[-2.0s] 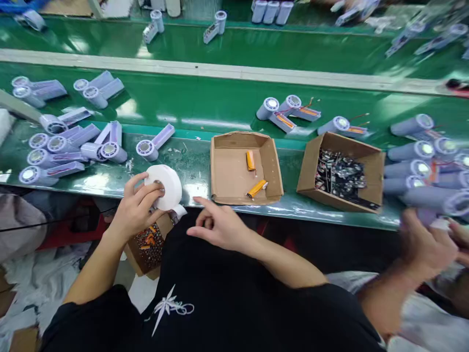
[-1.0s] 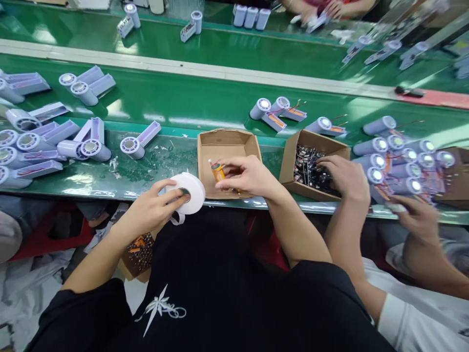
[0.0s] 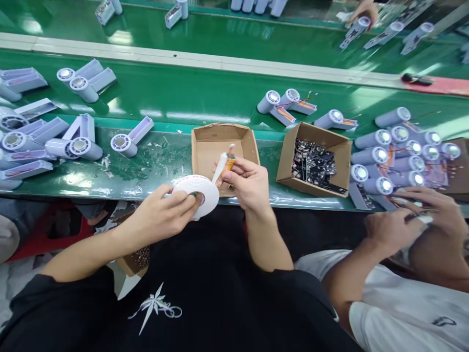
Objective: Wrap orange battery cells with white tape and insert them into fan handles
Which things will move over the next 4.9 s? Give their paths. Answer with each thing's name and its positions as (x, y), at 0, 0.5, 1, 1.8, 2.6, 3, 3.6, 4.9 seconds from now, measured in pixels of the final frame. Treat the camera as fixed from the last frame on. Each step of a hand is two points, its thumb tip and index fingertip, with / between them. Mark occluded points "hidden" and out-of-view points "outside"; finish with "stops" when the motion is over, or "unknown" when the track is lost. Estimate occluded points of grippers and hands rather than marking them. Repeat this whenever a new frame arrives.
white tape roll: (194, 196) (157, 183) (156, 182) (156, 182) (156, 182) (156, 182) (160, 190) (174, 197)
orange battery cell: (229, 164) (263, 155) (277, 129) (206, 96) (208, 107) (210, 112) (252, 108) (252, 108)
lavender handheld fan body: (130, 138) (130, 138) (169, 105) (197, 110) (198, 107) (201, 103) (243, 100) (243, 100)
left hand: (185, 208)/(206, 203) (152, 198)/(163, 188) (161, 119)/(166, 109) (192, 118)/(195, 115) (203, 102)/(204, 102) (191, 115)/(194, 102) (153, 200)/(163, 195) (162, 206)/(180, 201)
right hand: (215, 175)/(212, 161) (264, 155)/(275, 135) (268, 139)/(293, 123) (203, 104)/(204, 93) (202, 120)/(202, 117) (214, 114)/(208, 109) (167, 227)/(167, 227) (225, 179)/(217, 178)

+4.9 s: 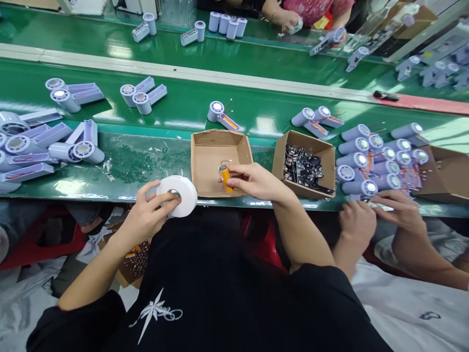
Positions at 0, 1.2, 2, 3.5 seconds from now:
white tape roll: (176, 197) (155, 182) (148, 181) (148, 181)
orange battery cell: (226, 179) (306, 147) (271, 155) (192, 114)
lavender handheld fan body: (149, 99) (149, 99) (167, 98) (191, 115)
left hand: (162, 207)/(181, 202) (153, 205)/(164, 193) (172, 113)/(170, 110) (191, 107)/(193, 108)
right hand: (224, 180)/(216, 179) (308, 148)/(302, 136) (268, 153)/(277, 138) (191, 121)/(191, 118)

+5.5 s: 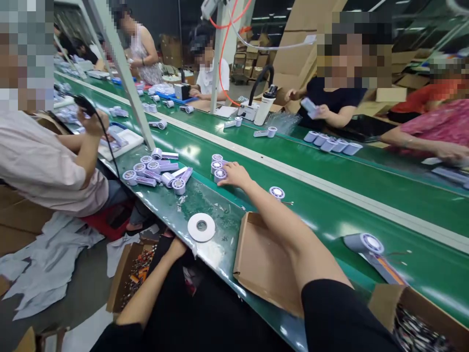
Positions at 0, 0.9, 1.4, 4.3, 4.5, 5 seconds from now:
lavender handheld fan body: (221, 176) (209, 199) (212, 199) hidden hidden hidden
shallow cardboard tray: (267, 264) (267, 264) (267, 264) (80, 284) (89, 287) (94, 287)
left hand: (189, 244)/(188, 238) (208, 234)/(207, 216) (199, 207)/(205, 192) (75, 291)/(75, 291) (91, 293)/(81, 300) (149, 274)/(152, 267)
right hand: (219, 184)/(222, 169) (215, 207)/(216, 194) (210, 194)/(211, 186) (148, 277)/(147, 274) (156, 275)/(154, 277) (161, 287)/(163, 285)

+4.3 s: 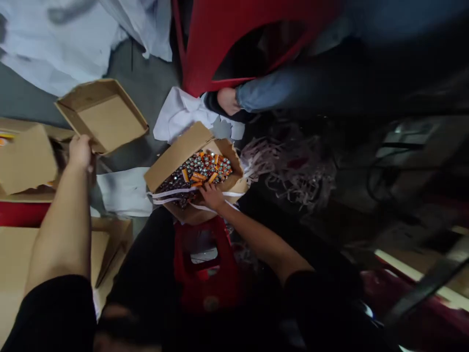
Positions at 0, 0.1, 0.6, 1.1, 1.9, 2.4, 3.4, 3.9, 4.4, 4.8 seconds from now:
shallow cardboard tray: (103, 116) (116, 124) (123, 130) (123, 130) (123, 130) (123, 130) (97, 113) (144, 144) stops
small handful of orange battery cells: hidden hidden (198, 178) (195, 180) (133, 140) (135, 135) (100, 118) (147, 142) stops
small handful of orange battery cells: hidden hidden hidden hidden hidden (197, 175) (204, 177) (216, 185) (146, 164) (153, 154)
left hand: (96, 131)/(94, 123) (120, 144)/(103, 136) (199, 184)/(204, 175) (194, 180)/(198, 177) (134, 141)/(125, 135) (152, 145)/(141, 132) (130, 129)/(109, 127) (156, 171)/(163, 167) (166, 175)/(167, 172) (173, 178)/(171, 175)
right hand: (201, 196)/(199, 186) (206, 194)/(200, 189) (213, 224)/(213, 221) (210, 186)/(211, 179) (161, 148)/(158, 142) (189, 176)/(190, 171) (195, 176)/(198, 180) (209, 182)/(209, 189) (141, 172)/(140, 168) (199, 164)/(209, 156)

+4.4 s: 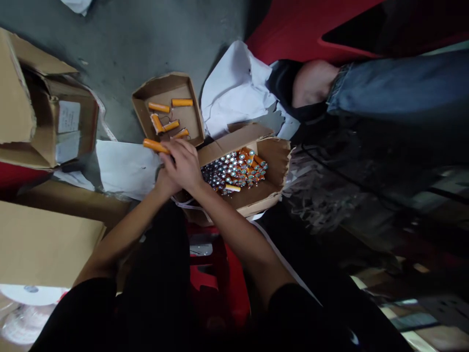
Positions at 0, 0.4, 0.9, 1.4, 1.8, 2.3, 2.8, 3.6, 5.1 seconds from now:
small handful of orange battery cells: (161, 143) (172, 132) (172, 132) (172, 132) (172, 132) (172, 132) (172, 132) (172, 132) hidden
large bunch of orange battery cells: (246, 165) (246, 165) (246, 165) (243, 151) (243, 153) (243, 156) (242, 156) (241, 155) hidden
left hand: (185, 165)/(185, 160) (193, 171)/(189, 165) (202, 176)/(205, 164) (232, 162)/(233, 145) (236, 165)/(232, 146) (233, 168)/(236, 142) (231, 173)/(236, 143) (233, 166)/(239, 139) unknown
right hand: (158, 158)/(157, 152) (229, 160)/(242, 151) (243, 147)/(244, 143) (233, 146)/(239, 140) (233, 159)/(239, 140) (237, 167)/(242, 141) (239, 168)/(244, 141) (241, 155)/(244, 138) unknown

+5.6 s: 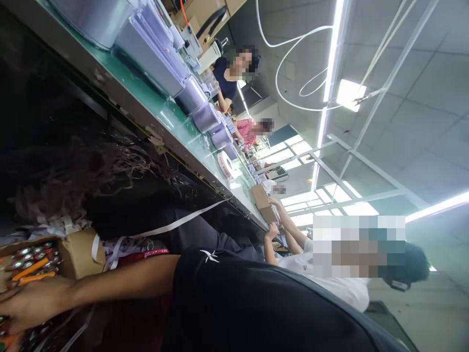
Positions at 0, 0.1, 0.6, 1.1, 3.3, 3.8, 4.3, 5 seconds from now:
large bunch of orange battery cells: hidden hidden outside outside (11, 275) (16, 275) (21, 275) outside

